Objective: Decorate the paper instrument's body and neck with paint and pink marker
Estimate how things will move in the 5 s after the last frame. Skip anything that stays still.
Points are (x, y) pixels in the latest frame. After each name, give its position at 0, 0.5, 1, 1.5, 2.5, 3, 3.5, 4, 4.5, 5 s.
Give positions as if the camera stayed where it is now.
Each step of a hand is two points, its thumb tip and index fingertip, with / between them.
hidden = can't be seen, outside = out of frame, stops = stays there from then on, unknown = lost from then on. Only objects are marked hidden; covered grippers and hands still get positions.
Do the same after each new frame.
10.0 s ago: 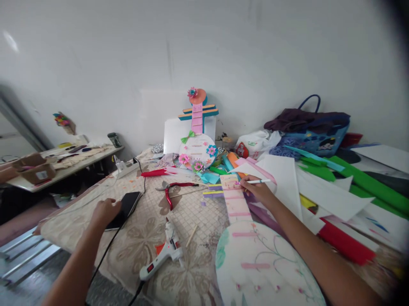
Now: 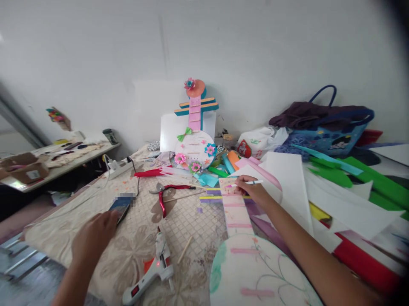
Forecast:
white marker with pink tip: (249, 183) (251, 180) (283, 226) (255, 264) (246, 281) (244, 280) (244, 285) (244, 286) outside (234, 298)
white marker cap: hidden hidden (142, 271) (196, 275) (190, 279) (194, 278) (196, 286) (193, 290) (189, 294) (186, 298)
left hand: (117, 218)/(116, 220) (101, 227)/(105, 220) (148, 266)/(151, 257) (195, 280)/(191, 271) (190, 283)/(192, 275) (195, 286)/(193, 275) (192, 284)/outside (195, 289)/(200, 288) outside outside/(189, 286)
right hand: (236, 182)/(238, 187) (238, 177)/(240, 183) (254, 220)/(253, 214) (241, 264)/(237, 263) (234, 287)/(231, 285) (228, 285)/(226, 282) (227, 300)/(223, 290) (225, 290)/(226, 289) outside (215, 305)/(220, 305)

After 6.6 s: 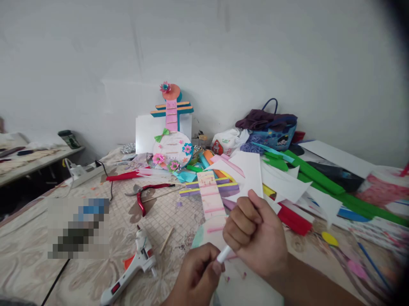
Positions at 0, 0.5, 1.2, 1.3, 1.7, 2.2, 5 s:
white marker with pink tip: (227, 252) (228, 200) (222, 194) (221, 194) (222, 197) (222, 199) hidden
left hand: (220, 262)/(218, 278) (214, 212)/(214, 215) (203, 207)/(204, 204) (202, 209)/(203, 206) (203, 216)/(203, 209) (203, 215)/(204, 215) (98, 216)/(91, 210)
right hand: (249, 193)/(258, 226) (243, 180)/(238, 194) (238, 179)/(242, 186) (236, 178)/(245, 189) (238, 176)/(253, 189) (238, 177)/(252, 192) unknown

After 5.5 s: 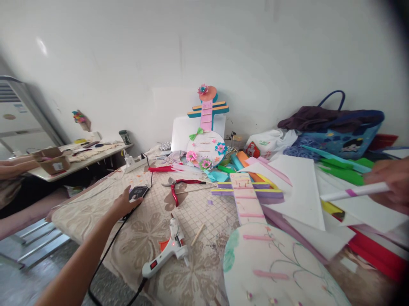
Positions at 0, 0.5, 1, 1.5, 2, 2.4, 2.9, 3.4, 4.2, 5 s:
white marker with pink tip: hidden (334, 198) (277, 218) (280, 256) (275, 239) (262, 222) (278, 230) (280, 266) (290, 279) hidden
white marker cap: hidden (301, 236) (270, 243) (280, 299) (268, 275) (246, 246) (258, 258) hidden hidden hidden
left hand: (140, 196)/(133, 189) outside/(198, 305) (231, 215)/(231, 210) (236, 236)/(235, 235) (239, 240)/(239, 241) (242, 248)/(243, 251) (248, 259)/(251, 258) (240, 243)/(240, 243) (239, 238)/(239, 240) (240, 248)/(248, 225)

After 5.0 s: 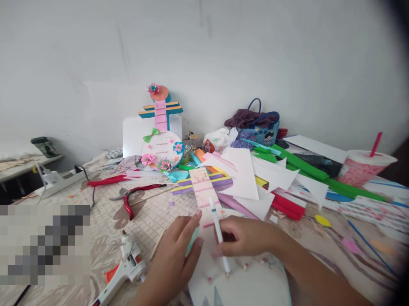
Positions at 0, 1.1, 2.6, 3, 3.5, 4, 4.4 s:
white marker with pink tip: hidden (209, 233) (195, 215) (204, 227) stops
white marker cap: hidden hidden (219, 200) (233, 215) stops
left hand: (197, 239)/(201, 213) (190, 232)/(196, 226) (178, 226)/(179, 229) (184, 235)/(186, 234) (187, 236)/(189, 239) (189, 239)/(190, 243) (191, 239)/(190, 245)

